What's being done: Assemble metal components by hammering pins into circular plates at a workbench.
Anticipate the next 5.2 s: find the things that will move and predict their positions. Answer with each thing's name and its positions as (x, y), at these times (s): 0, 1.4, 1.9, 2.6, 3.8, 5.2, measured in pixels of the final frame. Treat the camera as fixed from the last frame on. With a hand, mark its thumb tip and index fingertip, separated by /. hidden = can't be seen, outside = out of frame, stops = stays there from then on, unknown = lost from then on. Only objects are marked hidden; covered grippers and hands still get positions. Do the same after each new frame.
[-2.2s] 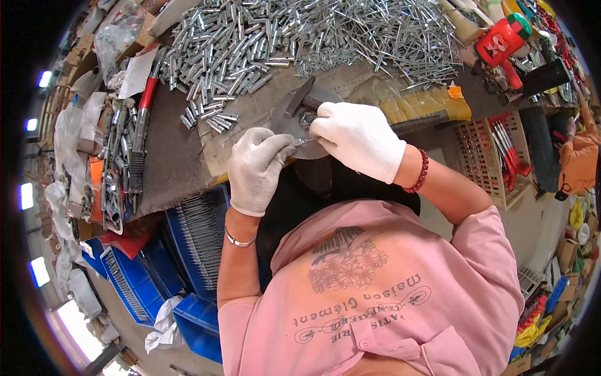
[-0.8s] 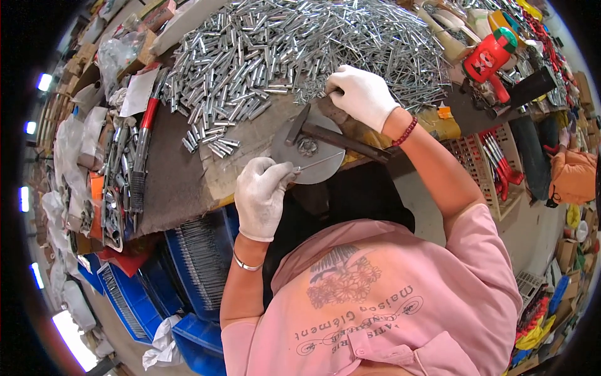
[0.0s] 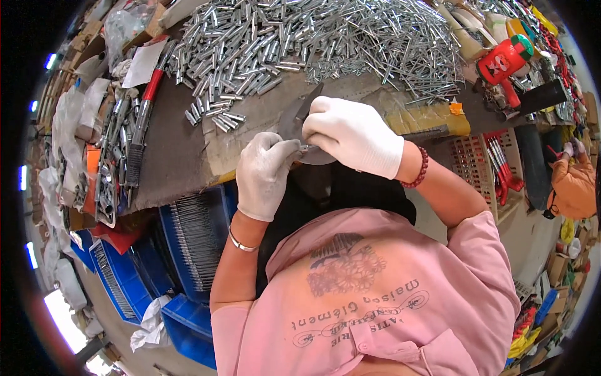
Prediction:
hammer with dark handle: (309, 106) (332, 130) (337, 114) stops
silver metal sleeve: (300, 149) (299, 142) (301, 149) (303, 151) (197, 271) hidden
thin metal rod: (311, 148) (317, 139) (330, 143) (324, 176) (212, 269) hidden
left hand: (295, 156)/(295, 147) (297, 150)/(298, 140) (296, 154)/(298, 145) (292, 166)/(283, 143) (200, 262)/(195, 264) (258, 146)/(258, 141)
right hand: (313, 139)/(313, 136) (363, 150)/(335, 129) (351, 134)/(339, 112) (336, 189)/(331, 177) (324, 199)/(305, 178) (391, 76)/(386, 75)

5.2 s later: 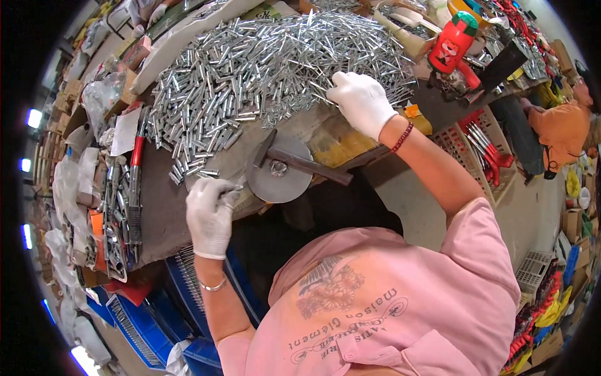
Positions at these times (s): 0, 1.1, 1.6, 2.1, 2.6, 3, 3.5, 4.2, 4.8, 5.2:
hammer with dark handle: (297, 163) (297, 163) (297, 163) (297, 163) (297, 163) (297, 163) (297, 163) (297, 163) (290, 167) (286, 179)
silver metal sleeve: (234, 188) (268, 190) (269, 191) (272, 191) (271, 193) (272, 193) (272, 193) (271, 190) stops
left hand: (232, 195)/(231, 191) (264, 195)/(262, 190) (267, 199)/(264, 192) (270, 198)/(266, 192) (273, 199)/(268, 196) (273, 197)/(267, 195) (272, 198)/(267, 195) (273, 195)/(266, 190) stops
right hand: (342, 98)/(338, 98) (306, 174)/(306, 173) (302, 178)/(303, 177) (302, 184)/(300, 185) (297, 112)/(295, 111) (307, 108)/(306, 105) (304, 111)/(286, 101) (277, 192)/(248, 182) (320, 175)/(290, 161) (320, 186)/(286, 176)

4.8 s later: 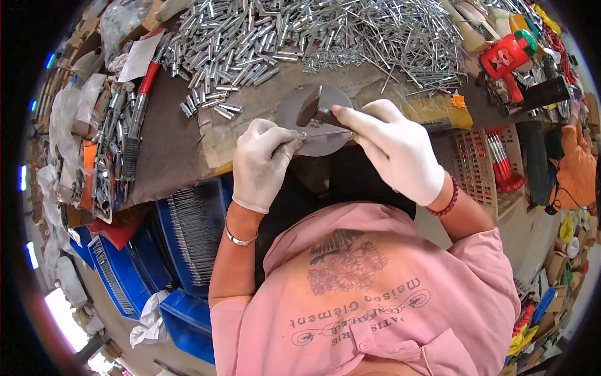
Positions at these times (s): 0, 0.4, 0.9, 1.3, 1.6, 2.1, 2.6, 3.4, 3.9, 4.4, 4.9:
hammer with dark handle: (334, 118) (328, 130) (339, 105) stops
silver metal sleeve: (299, 137) (297, 137) (299, 142) (302, 145) (281, 154) (199, 259) hidden hidden hidden hidden hidden
thin metal rod: (328, 134) (318, 136) (325, 142) (319, 174) (304, 184) (213, 257) hidden hidden hidden hidden hidden
silver metal sleeve: hidden hidden hidden hidden hidden hidden hidden (226, 118) (298, 135) stops
thin metal rod: hidden hidden hidden hidden hidden hidden hidden hidden (344, 113) (319, 132) (316, 134)
left hand: (296, 145)/(294, 139) (297, 144)/(295, 137) (297, 149)/(294, 138) (297, 161)/(284, 136) (291, 170)/(270, 147) (203, 253)/(197, 253) (190, 257)/(187, 261) (225, 123)/(221, 119) (298, 141)/(294, 136) stops
right hand: (363, 136)/(338, 111) (360, 147)/(329, 126) (342, 149)/(352, 141) (330, 192)/(324, 186) (316, 199)/(303, 183) (331, 182)/(313, 168) (330, 184)/(313, 173) (386, 110)/(384, 104) (349, 117)/(349, 110) (340, 134)/(340, 132) (336, 137)/(337, 134)

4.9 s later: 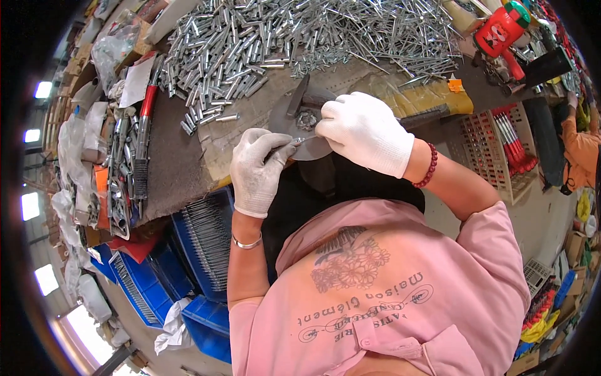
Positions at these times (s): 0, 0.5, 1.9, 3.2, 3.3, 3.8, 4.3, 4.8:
silver metal sleeve: (294, 142) (292, 147) (296, 143) (295, 147) (296, 149) (294, 152) (217, 236) (215, 274)
thin metal rod: (311, 137) (323, 133) (310, 140) (321, 139) (318, 149) (314, 179) (242, 238) hidden
left hand: (290, 148)/(286, 142) (291, 151)/(288, 144) (293, 149)/(292, 143) (295, 151)/(290, 144) (293, 154)/(288, 144) (297, 169)/(279, 147) (225, 240)/(216, 237) (215, 271)/(212, 274)
right hand: (331, 138)/(331, 135) (346, 84)/(344, 79) (318, 133)/(311, 123) (341, 139)/(337, 125) (336, 157)/(342, 147) (324, 195)/(320, 189) (331, 184)/(314, 167) (328, 183)/(312, 171)

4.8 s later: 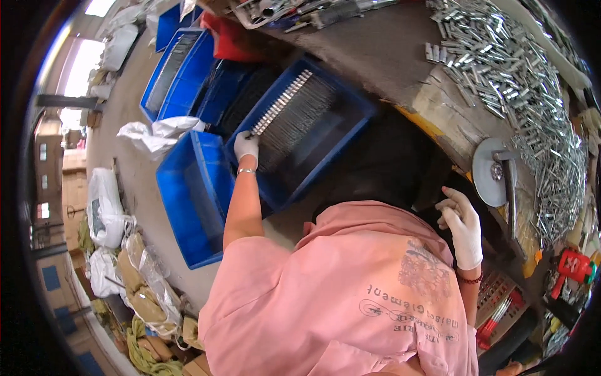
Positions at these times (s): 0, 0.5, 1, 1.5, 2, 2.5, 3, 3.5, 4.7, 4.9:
silver metal sleeve: (480, 104) (480, 104) (481, 124) (490, 175) (490, 176) (488, 179) (484, 178) stops
thin metal rod: hidden hidden (532, 184) (493, 187) (482, 179) (478, 179) (483, 189) stops
left hand: (256, 134)/(249, 132) (410, 83)/(416, 77) (464, 117)/(468, 114) (469, 167)/(475, 164) (468, 167)/(476, 163) (467, 168)/(474, 164) (465, 171)/(470, 165) stops
right hand: (446, 209)/(443, 189) (432, 216)/(429, 204) (530, 192)/(532, 194) (497, 197)/(500, 197) (485, 190)/(489, 191) (483, 188)/(486, 189) (522, 176)/(522, 172) (517, 168)/(521, 166) (503, 190)/(509, 178) (506, 208)/(518, 189)

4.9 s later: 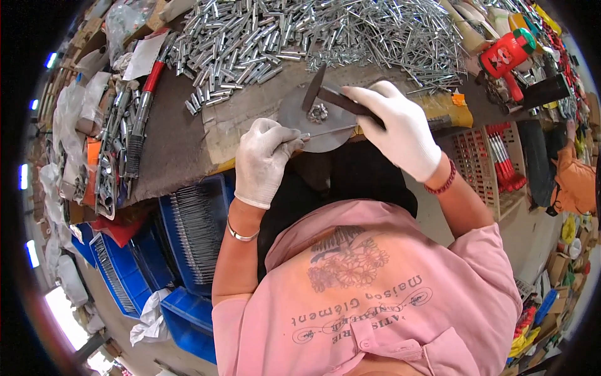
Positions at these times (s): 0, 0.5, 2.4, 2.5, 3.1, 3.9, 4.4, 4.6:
thin metal rod: hidden hidden hidden hidden hidden (379, 85) (321, 130) (320, 129)
left hand: (299, 142)/(296, 137) (299, 145)/(295, 137) (194, 258)/(190, 262) (192, 259)/(188, 263) (223, 104)/(218, 95) (286, 134)/(287, 128) (293, 139)/(293, 129) (293, 139)/(294, 131)
right hand: (365, 117)/(350, 93) (359, 126)/(342, 102) (331, 180)/(318, 168) (330, 181)/(316, 170) (332, 195)/(321, 183) (383, 92)/(381, 82) (345, 131)/(345, 130) (344, 128)/(343, 128)

